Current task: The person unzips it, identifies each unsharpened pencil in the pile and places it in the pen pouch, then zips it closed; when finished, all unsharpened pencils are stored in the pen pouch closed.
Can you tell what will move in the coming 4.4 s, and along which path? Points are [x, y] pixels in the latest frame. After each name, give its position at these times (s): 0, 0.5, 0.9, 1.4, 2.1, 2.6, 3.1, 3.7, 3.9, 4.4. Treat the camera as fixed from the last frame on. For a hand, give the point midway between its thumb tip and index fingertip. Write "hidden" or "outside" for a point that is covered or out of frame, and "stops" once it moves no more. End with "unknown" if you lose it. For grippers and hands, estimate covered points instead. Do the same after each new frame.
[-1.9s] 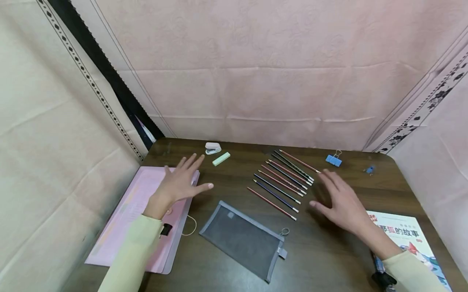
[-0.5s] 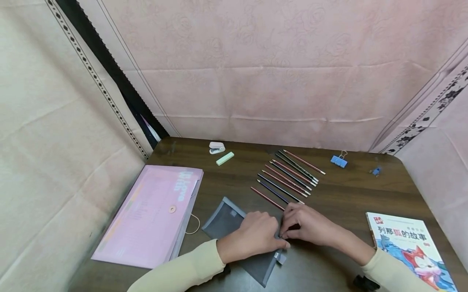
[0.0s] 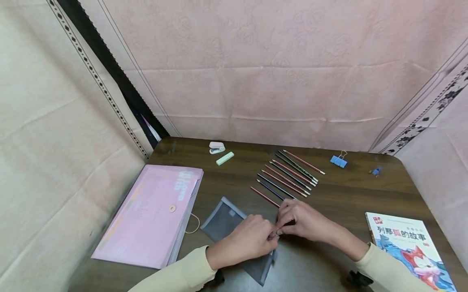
gray mesh zipper pen pouch: [239, 241] [241, 232] [247, 227] [253, 223] [249, 216] [244, 220] [235, 218] [230, 213] [241, 224] [246, 226]
left hand: [267, 239] [269, 238] [276, 244] [275, 250] [267, 247] [248, 210] [240, 201] [239, 201] [244, 207] [251, 218]
right hand: [275, 232] [268, 219] [258, 202] [249, 182] [248, 172] [244, 173] [241, 175] [245, 172] [244, 173] [240, 178]

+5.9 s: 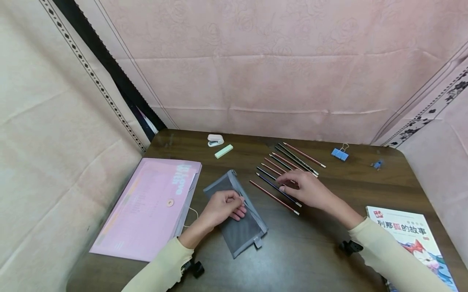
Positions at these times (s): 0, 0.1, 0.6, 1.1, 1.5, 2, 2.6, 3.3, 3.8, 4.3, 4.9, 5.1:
red unsharpened pencil: [274, 197] [274, 197] [272, 196] [268, 192] [257, 172] [249, 188] [227, 223] stops
dark blue unsharpened pencil: [279, 182] [279, 182] [279, 182] [279, 182] [279, 182] [279, 182] [279, 182] [279, 182] [280, 183] [279, 173] [260, 173] [255, 177]
left hand: [242, 203] [242, 203] [241, 202] [242, 199] [243, 198] [243, 195] stops
right hand: [278, 186] [278, 187] [267, 193] [262, 189] [254, 167] [247, 187] [249, 183] [275, 172] [274, 180] [272, 171] [259, 167] [253, 175]

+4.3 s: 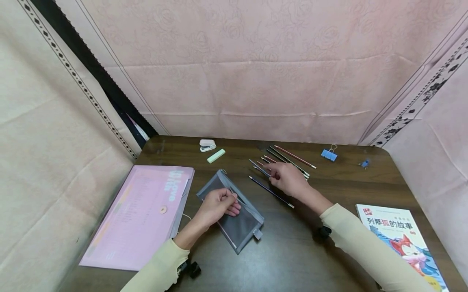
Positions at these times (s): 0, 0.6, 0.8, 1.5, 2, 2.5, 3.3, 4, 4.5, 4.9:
dark blue unsharpened pencil: [271, 175] [252, 175] [247, 180] [240, 192] hidden hidden hidden hidden hidden hidden
red unsharpened pencil: [279, 174] [279, 174] [279, 174] [279, 174] [279, 174] [279, 174] [279, 175] [279, 174] [277, 172] [262, 159]
right hand: [264, 173] [251, 170] [246, 178] [240, 189] [249, 179] [274, 159] [271, 171] [270, 173] [270, 169] [259, 160]

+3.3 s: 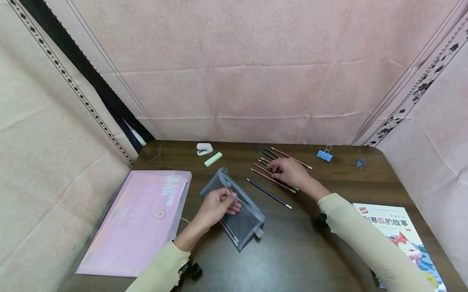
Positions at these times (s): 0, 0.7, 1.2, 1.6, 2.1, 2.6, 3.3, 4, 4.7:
red unsharpened pencil: [276, 176] [276, 175] [274, 173] [259, 160] [253, 170] [247, 184] [242, 195] hidden hidden
right hand: [268, 172] [267, 174] [267, 170] [256, 161] [251, 167] [243, 180] [240, 186] [273, 162] [277, 160]

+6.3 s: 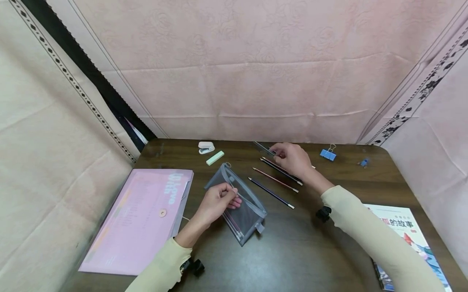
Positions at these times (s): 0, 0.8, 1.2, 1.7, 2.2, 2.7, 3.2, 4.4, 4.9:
dark green unsharpened pencil: [274, 154] [247, 177] [243, 187] hidden hidden hidden hidden hidden hidden
right hand: [271, 155] [244, 172] [240, 184] [245, 180] [270, 159] [285, 151] [282, 159] [283, 160] [277, 156]

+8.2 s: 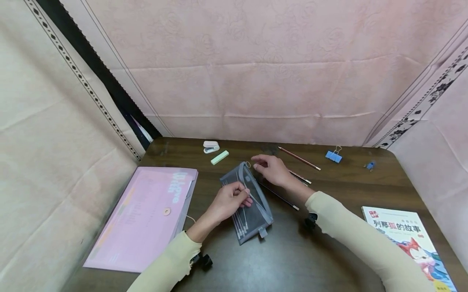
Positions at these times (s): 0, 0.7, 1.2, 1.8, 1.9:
left hand: [247, 193] [249, 194] [234, 161] [237, 167] [237, 167]

